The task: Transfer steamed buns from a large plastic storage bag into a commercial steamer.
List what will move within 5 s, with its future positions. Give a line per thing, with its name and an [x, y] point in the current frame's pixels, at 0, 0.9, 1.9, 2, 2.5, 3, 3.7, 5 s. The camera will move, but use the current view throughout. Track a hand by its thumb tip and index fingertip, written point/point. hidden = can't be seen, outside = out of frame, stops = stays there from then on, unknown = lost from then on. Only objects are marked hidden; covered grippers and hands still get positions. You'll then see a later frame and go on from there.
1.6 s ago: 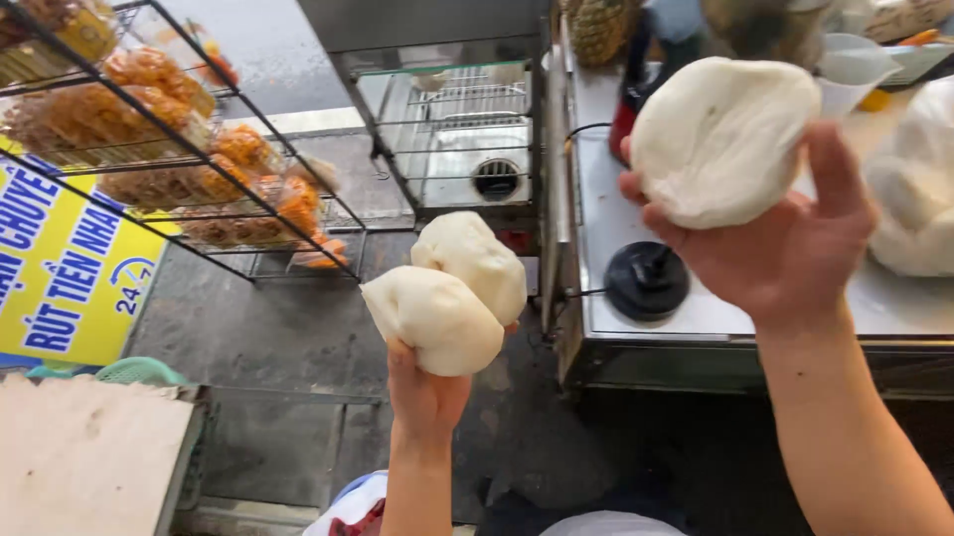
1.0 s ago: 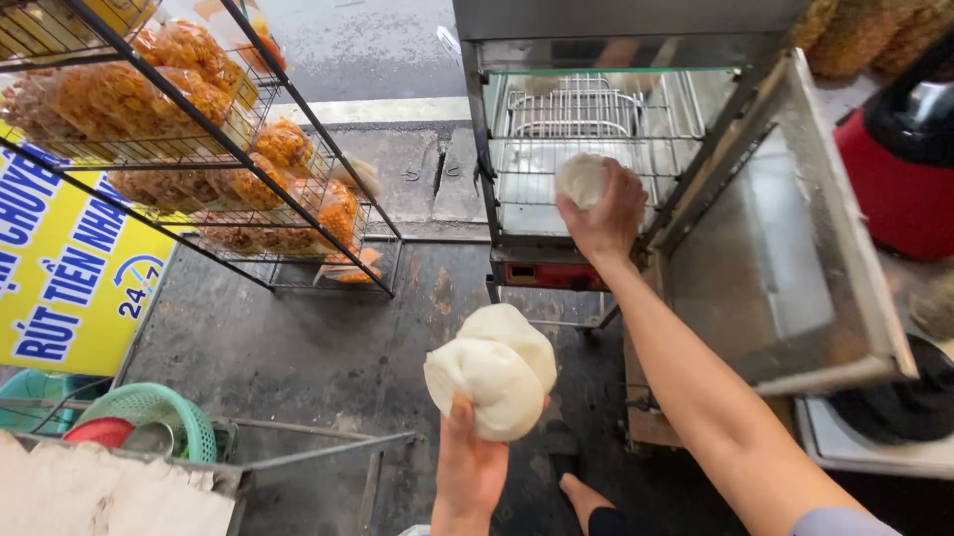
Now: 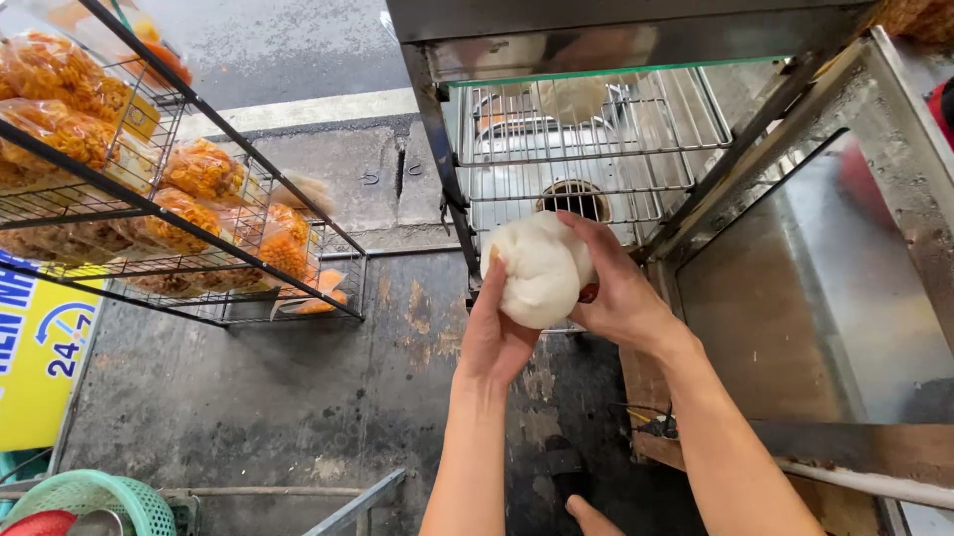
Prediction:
white steamed bun: [563, 246] [649, 118] [648, 87] stops
white steamed bun: [531, 274] [505, 298] [511, 129] [502, 105] stops
left hand: [490, 260]/[521, 240] [480, 288]/[499, 276] [484, 325]/[512, 313] [479, 359]/[508, 343] [611, 448]/[635, 422] unknown
right hand: [550, 308]/[561, 219] [612, 134]/[672, 95] [486, 154]/[541, 107] [483, 156]/[547, 110] [728, 471]/[759, 362] unknown

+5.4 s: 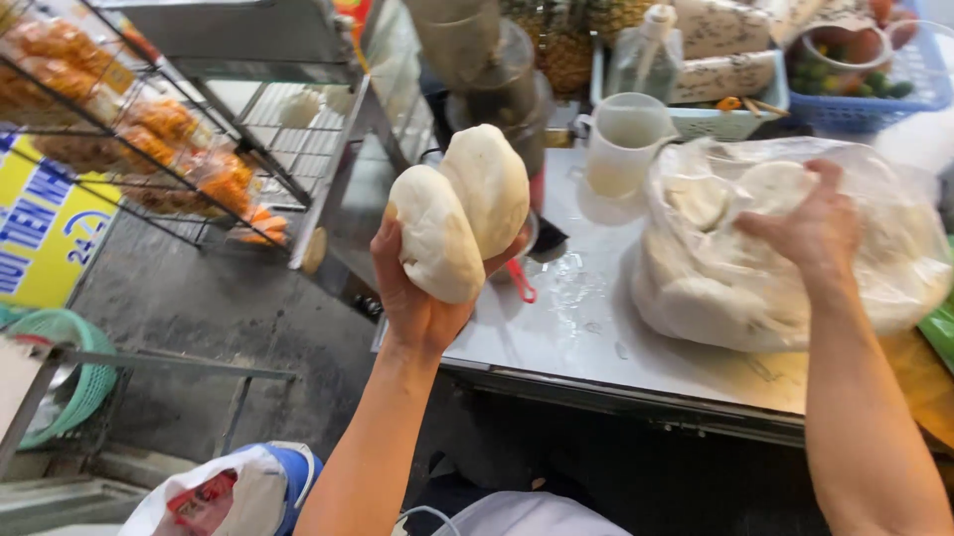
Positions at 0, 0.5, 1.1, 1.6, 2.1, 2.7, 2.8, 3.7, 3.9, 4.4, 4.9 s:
white steamed bun: [775, 194] [608, 195] [318, 198] [338, 186] [343, 152] stops
white steamed bun: [486, 188] [155, 286] [47, 287] [111, 275] [158, 257] [189, 234] [190, 234] [297, 171] [315, 144] [331, 139] [331, 139]
white steamed bun: [435, 234] [63, 360] outside outside [17, 241] [101, 230] [99, 232] [172, 251] [189, 248] [218, 238] [284, 213]
left hand: [378, 213]/[437, 174] [56, 351]/[124, 287] outside/[41, 284] [42, 299]/[110, 288] [101, 271]/[155, 266] [151, 241]/[198, 233] [149, 243]/[198, 236] [204, 266]/[235, 264] [215, 266]/[241, 259] [234, 244]/[257, 239] [276, 226]/[297, 216]

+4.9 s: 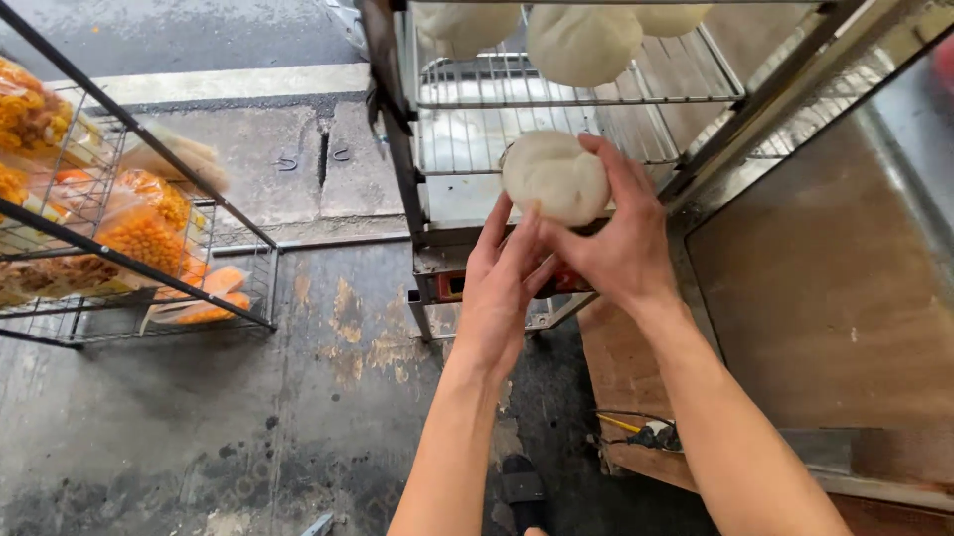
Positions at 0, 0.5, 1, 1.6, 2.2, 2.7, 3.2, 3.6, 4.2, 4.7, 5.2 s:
white steamed bun: [555, 179] [612, 42] outside stops
left hand: [532, 218]/[529, 191] [495, 385]/[496, 374] [520, 432]/[527, 411] unknown
right hand: [536, 225]/[574, 144] [538, 83]/[561, 47] [530, 251]/[551, 201] unknown

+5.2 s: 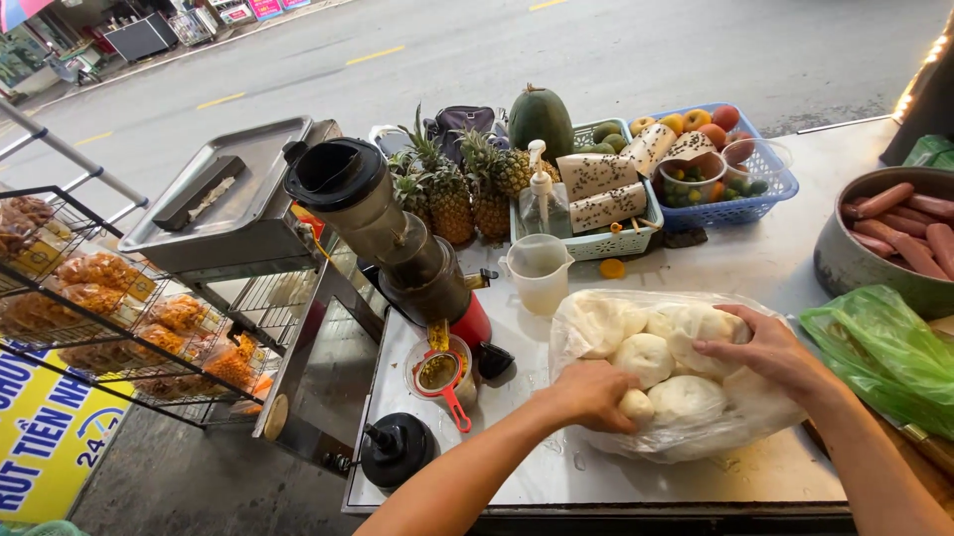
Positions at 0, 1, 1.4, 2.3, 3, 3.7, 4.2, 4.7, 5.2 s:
white steamed bun: hidden hidden [623, 342] [25, 521] [297, 339] [242, 349] stops
white steamed bun: [707, 337] [572, 321] [377, 356] outside [197, 480] [223, 432] [293, 382] [345, 327] [345, 328]
white steamed bun: [634, 405] [529, 347] [326, 392] outside [174, 511] [207, 448] [227, 428] [244, 430] [250, 412]
clear plastic bag of buns: [674, 372] [661, 393] stops
left hand: [633, 434]/[633, 399] [484, 337]/[538, 304] [269, 419]/[338, 366] outside [147, 509]/[188, 484] [182, 444]/[213, 424] [203, 421]/[234, 408] [216, 430]/[249, 418] [226, 415]/[244, 412]
right hand: [702, 348]/[708, 317] [648, 386]/[659, 327] [627, 372]/[666, 308] [83, 523]/[142, 458] [309, 339]/[324, 322] [210, 454]/[238, 413] [284, 397]/[303, 371] [332, 335]/[348, 317] [233, 422]/[258, 393]

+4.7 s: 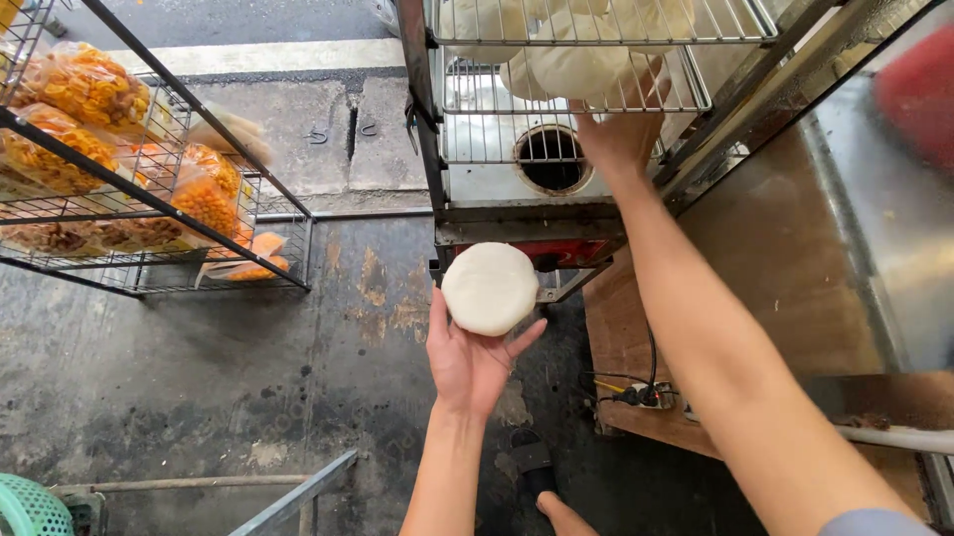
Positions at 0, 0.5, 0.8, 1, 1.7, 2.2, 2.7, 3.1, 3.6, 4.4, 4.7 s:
white steamed bun: [489, 287] [520, 248] [501, 239] [503, 198] [485, 113] stops
white steamed bun: hidden hidden hidden hidden hidden hidden hidden hidden outside outside [629, 485]
left hand: [434, 290]/[488, 263] [476, 255]/[469, 250] [490, 229]/[474, 217] [476, 224]/[450, 215] [442, 488]/[468, 465] outside unknown
right hand: [577, 104]/[647, 57] [525, 269]/[549, 203] [491, 292]/[523, 195] [489, 235]/[532, 159] [523, 312]/[542, 253] outside outside outside outside outside outside/[625, 363]

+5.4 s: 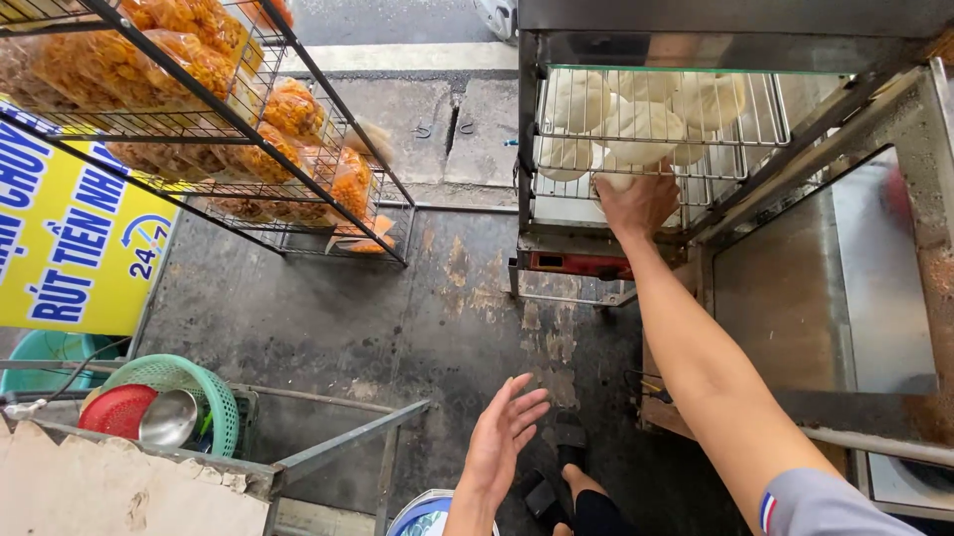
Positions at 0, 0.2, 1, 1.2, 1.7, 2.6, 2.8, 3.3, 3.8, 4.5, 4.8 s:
white steamed bun: [623, 170] [642, 168] [642, 168] [642, 168] hidden hidden hidden hidden hidden hidden hidden
metal-framed glass steamer door: [820, 275] [820, 275] [798, 249] [749, 214] [670, 171] [679, 168] [687, 174] [719, 122] stops
left hand: [504, 385]/[530, 377] [509, 381]/[535, 373] [590, 271]/[611, 263] [572, 247]/[558, 213] [566, 181]/[502, 67] [558, 143]/[504, 29] [535, 147]/[494, 82] outside unknown
right hand: [598, 182]/[658, 149] [609, 223]/[667, 197] [753, 406]/[798, 373] [698, 365]/[713, 319] [577, 246]/[580, 235] [565, 198]/[528, 201] [570, 197]/[526, 202] outside/[945, 369] outside outside outside

